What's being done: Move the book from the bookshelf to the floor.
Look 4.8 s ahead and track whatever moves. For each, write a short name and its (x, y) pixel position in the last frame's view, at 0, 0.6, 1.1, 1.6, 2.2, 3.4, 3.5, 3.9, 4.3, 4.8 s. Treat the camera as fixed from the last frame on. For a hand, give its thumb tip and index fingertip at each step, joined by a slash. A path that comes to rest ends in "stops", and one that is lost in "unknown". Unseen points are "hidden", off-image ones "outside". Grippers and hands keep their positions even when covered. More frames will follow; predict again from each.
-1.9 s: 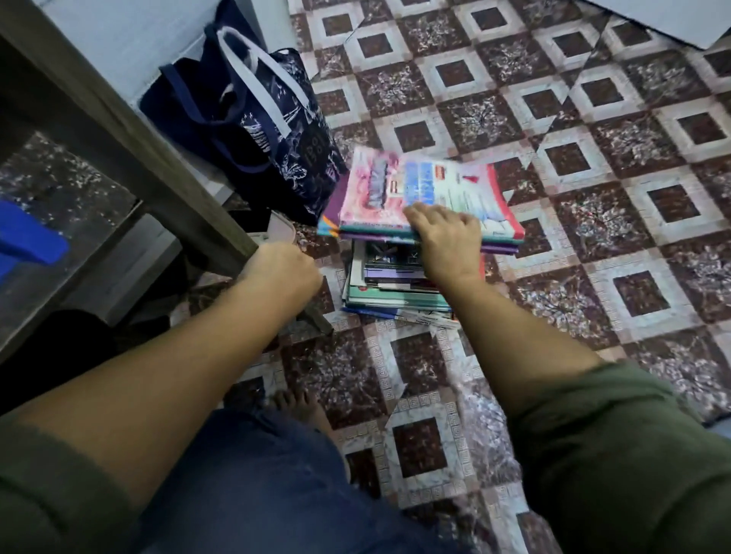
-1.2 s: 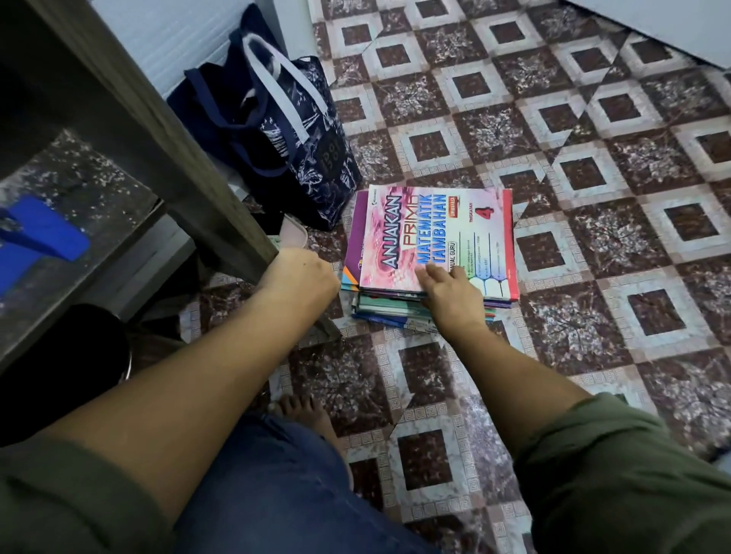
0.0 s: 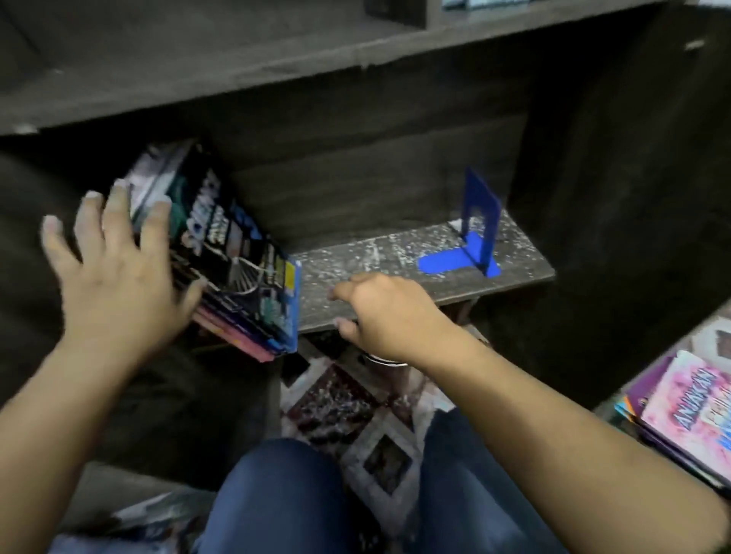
black Science Process Skills book bundle: (234, 257) (226, 266) (222, 258) (223, 254) (249, 231) (578, 343) (615, 377) (728, 489) outside outside
pink science workbooks: (228, 331) (190, 309) (204, 315) (199, 300) (196, 255) (227, 263) stops
left hand: (194, 292)/(150, 208) (159, 281)/(117, 209) (162, 286)/(117, 212) (159, 274)/(122, 213) (154, 274)/(132, 208) (589, 279)/(586, 291) (643, 315)/(648, 320) (724, 453)/outside outside (699, 384)/(727, 389)
right hand: (335, 314)/(330, 287) (197, 277)/(140, 206) (192, 268)/(146, 210) (197, 263)/(143, 204) (211, 267)/(228, 196) (602, 387)/(621, 327) (647, 421)/(662, 369) outside outside outside

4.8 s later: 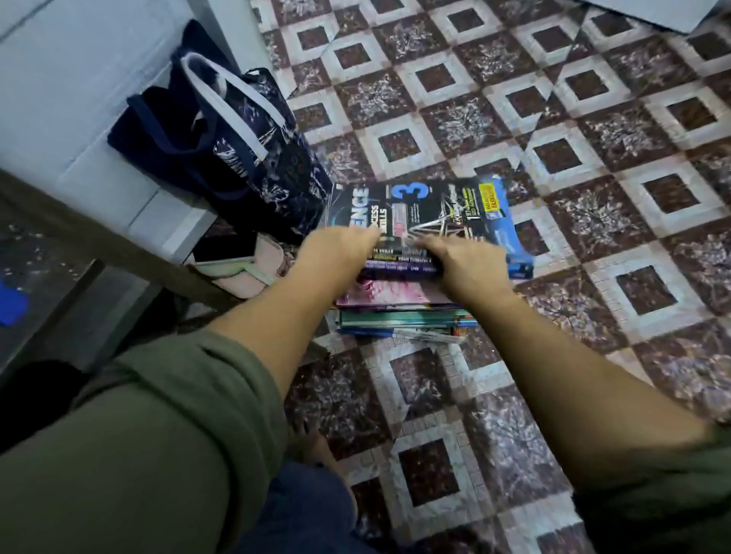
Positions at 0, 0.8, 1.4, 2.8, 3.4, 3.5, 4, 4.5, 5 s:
black Science Process Skills book bundle: (425, 223) (261, 343) stops
left hand: (339, 250)/(360, 236) (153, 452)/(152, 403) unknown
right hand: (426, 270)/(414, 235) (224, 408)/(211, 353) unknown

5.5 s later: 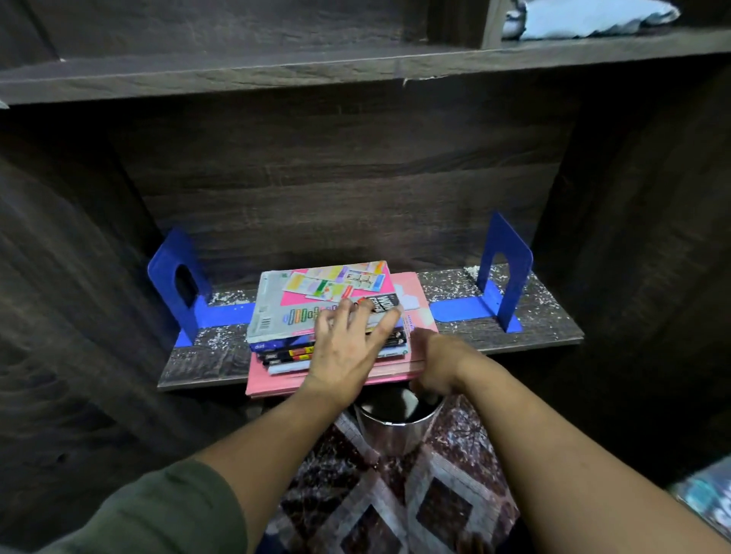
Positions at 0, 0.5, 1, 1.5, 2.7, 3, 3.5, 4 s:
small book bundle with grey and pink SPM cover: (322, 306) (356, 309) (352, 309) (352, 308) (347, 293) (344, 298) (343, 310) (337, 275)
small comic books with red and black cover: (297, 363) (370, 369) (351, 367) (349, 365) (341, 362) stops
left hand: (352, 368)/(385, 308) (340, 370)/(340, 286) (310, 384)/(300, 293) (302, 364)/(296, 292) (315, 330)/(281, 290) (287, 329)/(290, 299) (321, 371)/(322, 305) (306, 290)/(313, 249)
right hand: (418, 384)/(413, 342) (402, 376)/(421, 293) (405, 366)/(402, 292) (393, 360)/(405, 287) (401, 319)/(399, 278) (389, 335)/(396, 293) (376, 348)/(361, 305) (376, 295)/(371, 248)

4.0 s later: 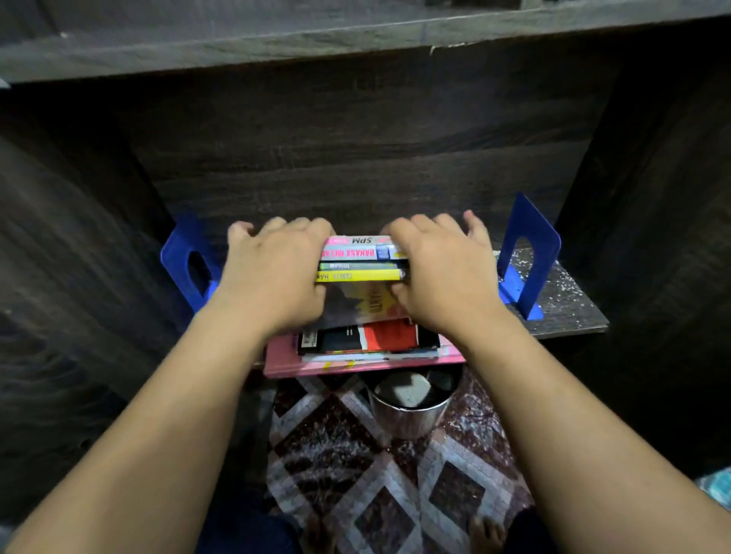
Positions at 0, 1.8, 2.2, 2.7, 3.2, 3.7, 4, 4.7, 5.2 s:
small book bundle with grey and pink SPM cover: (361, 265) outside outside outside outside hidden hidden hidden hidden
small comic books with red and black cover: (368, 340) (368, 340) (368, 340) (368, 340) (368, 340) (375, 314) (364, 313) (364, 310) (366, 317)
left hand: (322, 278)/(329, 235) (715, 457)/(693, 456) unknown
right hand: (394, 283)/(389, 234) outside outside outside (613, 422)/(619, 371) (417, 367)/(406, 314) (405, 385)/(392, 303) (414, 351)/(394, 303) (399, 371)/(393, 302)

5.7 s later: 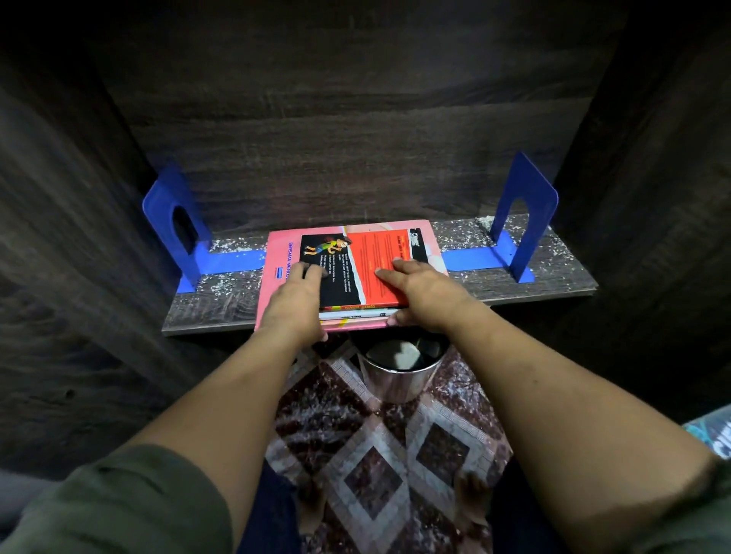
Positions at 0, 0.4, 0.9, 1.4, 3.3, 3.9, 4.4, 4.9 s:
small comic books with red and black cover: (361, 271) (361, 257) (360, 259) (365, 268) outside outside stops
left hand: (325, 337)/(323, 275) (324, 286)/(322, 260) (319, 258)/(320, 236) (339, 272)/(339, 247) unknown
right hand: (389, 321)/(376, 265) (388, 283)/(393, 261) (381, 252)/(384, 230) (390, 264)/(385, 243) outside/(634, 544) unknown

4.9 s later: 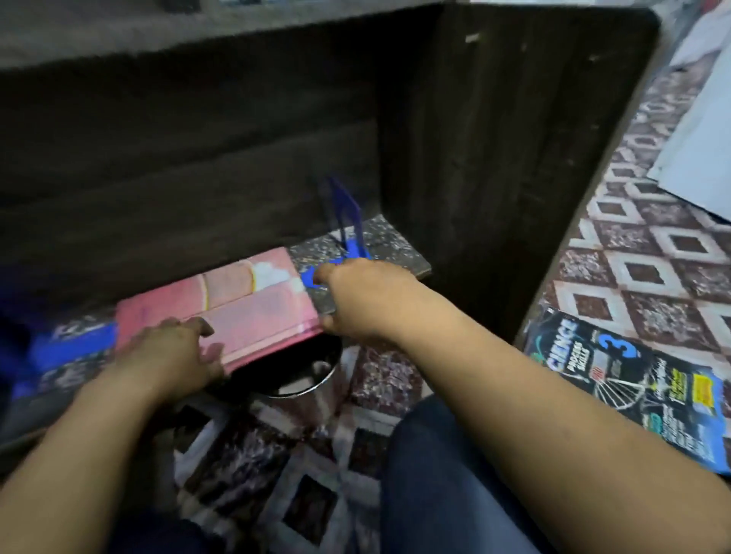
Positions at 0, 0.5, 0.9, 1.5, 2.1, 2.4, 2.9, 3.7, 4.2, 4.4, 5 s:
pink science workbooks: (217, 311) (232, 311) (230, 300) (221, 285) (361, 316) (501, 412) (611, 474) (725, 369) (630, 375) (638, 378) (652, 375)
left hand: (227, 360)/(208, 330) (197, 391)/(195, 335) (167, 350)/(187, 310) (122, 308)/(131, 285) (317, 322)/(337, 302) (536, 395)/(513, 357) (520, 310)/(525, 302) (523, 292)/(527, 306) (507, 285)/(513, 306) (508, 293)/(515, 312) (331, 351)/(335, 328)
right hand: (319, 311)/(314, 271) (270, 359)/(250, 326) (263, 308)/(245, 287) (245, 253)/(228, 249) (395, 331)/(376, 302) (524, 434)/(522, 415) (627, 468)/(606, 450) outside/(714, 350) (603, 411)/(601, 374) (588, 421)/(603, 379) (450, 351)/(446, 330)

